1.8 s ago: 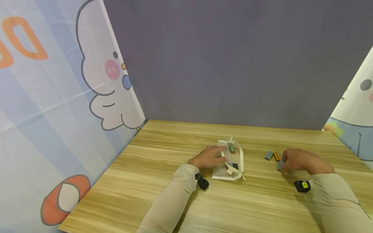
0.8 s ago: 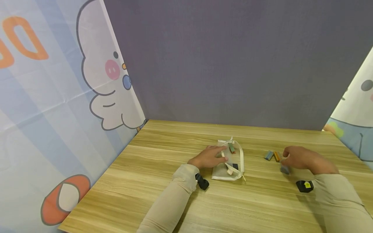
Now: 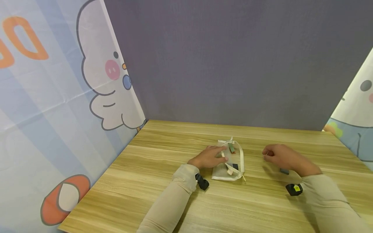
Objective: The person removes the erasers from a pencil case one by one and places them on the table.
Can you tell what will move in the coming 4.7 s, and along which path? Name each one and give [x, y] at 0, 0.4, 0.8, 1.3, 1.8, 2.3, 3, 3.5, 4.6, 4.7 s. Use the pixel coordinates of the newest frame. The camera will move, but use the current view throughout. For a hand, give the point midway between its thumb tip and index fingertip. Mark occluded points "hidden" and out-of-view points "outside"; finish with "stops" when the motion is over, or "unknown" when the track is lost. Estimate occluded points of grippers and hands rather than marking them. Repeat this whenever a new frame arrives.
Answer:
right hand: [265, 159] [256, 162] [251, 163] [248, 165] [241, 167] [241, 163] [237, 168] stops

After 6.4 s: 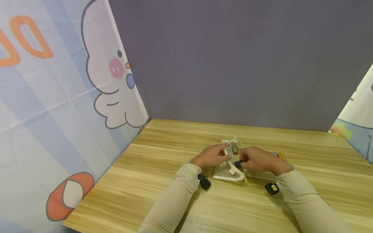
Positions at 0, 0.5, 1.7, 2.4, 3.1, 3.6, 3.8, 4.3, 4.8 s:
black eraser: [238, 164] [238, 163] [243, 156] [249, 153] [257, 152] [262, 153] [263, 154] [267, 158] [268, 160]
right hand: [243, 166] [243, 164] [249, 158] [256, 154] [264, 153] [269, 153] [271, 153] [274, 157] [275, 159]

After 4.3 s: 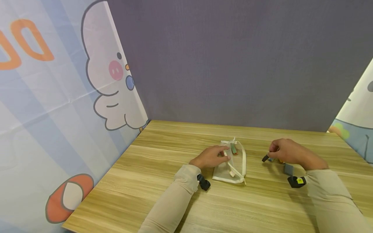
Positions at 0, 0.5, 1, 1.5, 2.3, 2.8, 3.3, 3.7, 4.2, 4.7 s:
black eraser: [266, 158] [268, 160] [269, 162] [271, 162] [273, 163] [274, 164] [275, 168] stops
right hand: [272, 158] [273, 160] [275, 161] [281, 164] [282, 163] [282, 162] [281, 162] [278, 158] [266, 156] [256, 157]

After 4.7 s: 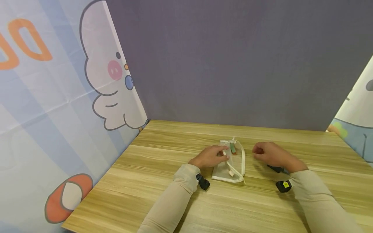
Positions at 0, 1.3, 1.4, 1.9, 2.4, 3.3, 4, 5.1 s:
right hand: [255, 157] [244, 156] [244, 156] [240, 155] [238, 156] [237, 154] [240, 157] [243, 154]

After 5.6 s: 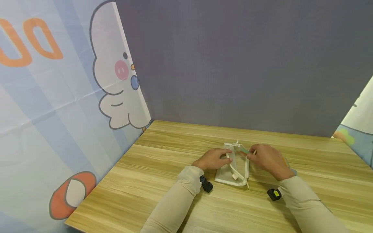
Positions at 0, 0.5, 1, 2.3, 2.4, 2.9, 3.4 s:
green and orange eraser: [245, 151] [251, 151] [258, 151] [263, 159] [263, 159] [262, 163] [262, 163]
right hand: [251, 157] [256, 157] [264, 158] [272, 165] [271, 165] [269, 168] [269, 168]

